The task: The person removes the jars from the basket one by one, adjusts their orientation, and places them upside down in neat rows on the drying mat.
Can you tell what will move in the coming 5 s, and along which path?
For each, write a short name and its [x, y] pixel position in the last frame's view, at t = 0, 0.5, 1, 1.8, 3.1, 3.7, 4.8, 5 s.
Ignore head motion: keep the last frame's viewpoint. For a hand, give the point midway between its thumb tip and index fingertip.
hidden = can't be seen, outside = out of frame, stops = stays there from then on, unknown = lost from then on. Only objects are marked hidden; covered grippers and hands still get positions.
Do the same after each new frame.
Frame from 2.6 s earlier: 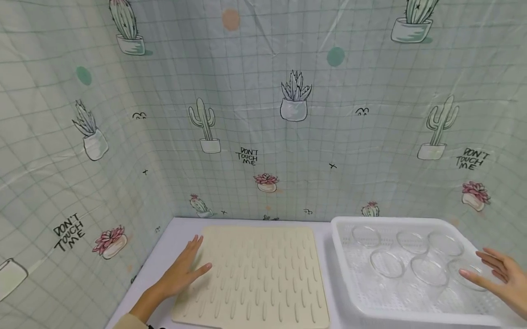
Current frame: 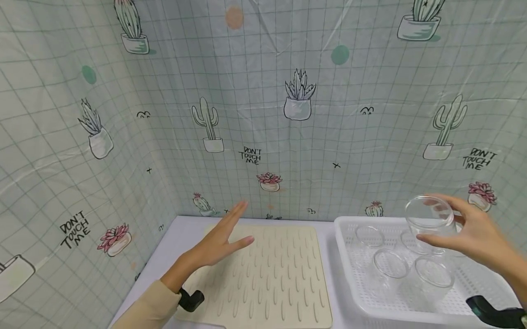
clear plastic jar: [430, 227] [387, 209] [347, 203] [310, 211] [298, 203] [304, 200] [287, 202] [283, 200]
left hand: [251, 219] [270, 213] [294, 201] [312, 206] [292, 199] [288, 197] [260, 203] [246, 212]
right hand: [419, 215] [378, 210] [344, 205] [309, 212] [335, 187] [326, 200] [303, 195] [298, 193]

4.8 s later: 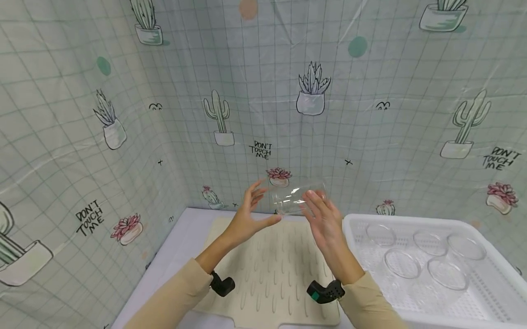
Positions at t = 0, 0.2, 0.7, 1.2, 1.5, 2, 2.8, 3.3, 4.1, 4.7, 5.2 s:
clear plastic jar: [298, 198] [293, 196] [273, 203] [255, 216] [244, 220] [237, 220] [232, 221] stops
left hand: [270, 198] [256, 207] [232, 228] [223, 248] [222, 261] [224, 266] [224, 268] unknown
right hand: [314, 192] [309, 189] [286, 192] [259, 202] [249, 205] [238, 209] [233, 213] [233, 212] [248, 188] [289, 177] [324, 190]

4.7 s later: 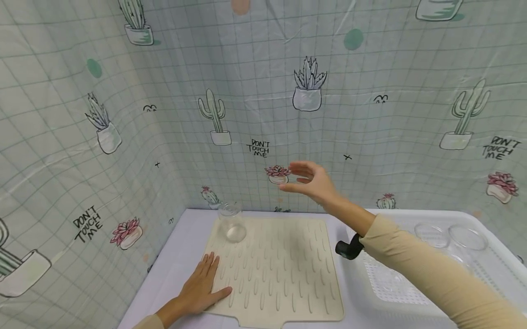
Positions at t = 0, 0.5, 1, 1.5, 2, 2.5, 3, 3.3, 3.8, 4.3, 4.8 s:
clear plastic jar: [440, 275] [440, 275] [440, 275] [440, 275] [440, 275] [440, 275] [444, 275] [445, 276] [458, 269] [476, 253] [469, 233]
right hand: [287, 175] [323, 188] [374, 209] [429, 231] [454, 247] [452, 257] [445, 265] [444, 266] [456, 256] [475, 239] [464, 219]

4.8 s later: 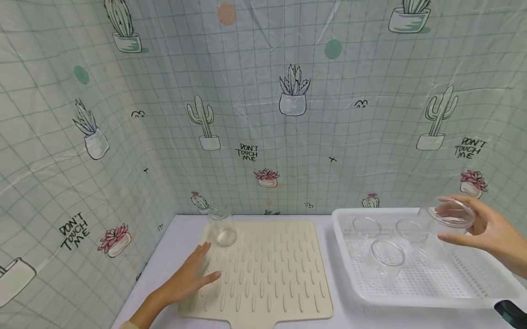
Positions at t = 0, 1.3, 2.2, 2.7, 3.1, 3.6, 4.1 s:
clear plastic jar: [442, 226] [356, 197] [301, 194] [293, 197] [293, 195] stops
left hand: [217, 254] [262, 208] [301, 189] [301, 193] [298, 192] [285, 184] [282, 183]
right hand: [438, 213] [349, 198] [302, 199] [294, 201] [294, 198] [317, 179] [316, 187]

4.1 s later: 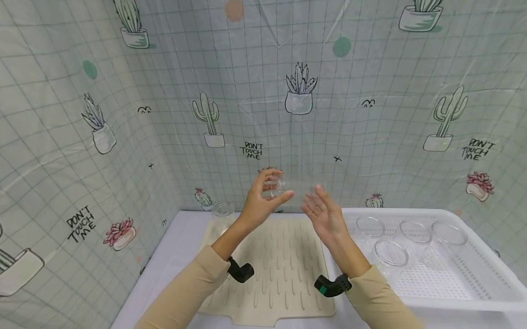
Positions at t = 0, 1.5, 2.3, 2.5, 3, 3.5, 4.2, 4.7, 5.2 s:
clear plastic jar: [300, 191] [286, 194] [267, 217] [265, 220] [261, 222] stops
left hand: [287, 182] [241, 202] [226, 248] [228, 256] [230, 269] [231, 272] [231, 273] unknown
right hand: [320, 187] [299, 185] [269, 202] [267, 208] [262, 211] [257, 214] [270, 199] [308, 191] [366, 204]

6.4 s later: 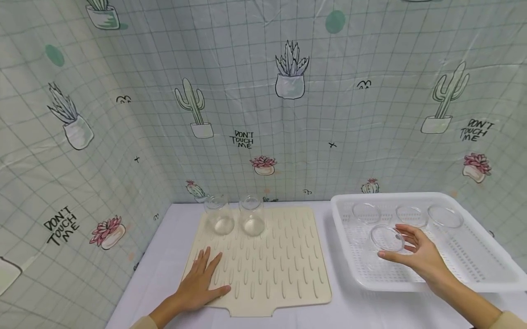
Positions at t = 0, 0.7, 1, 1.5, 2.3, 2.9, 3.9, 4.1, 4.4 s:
clear plastic jar: [384, 249] [384, 249] [385, 249] [391, 236] [374, 216] [354, 206] [317, 205] [314, 206] [313, 207]
right hand: [389, 236] [381, 240] [383, 239] [389, 228] [373, 210] [346, 206] [318, 204] [316, 206] [313, 207]

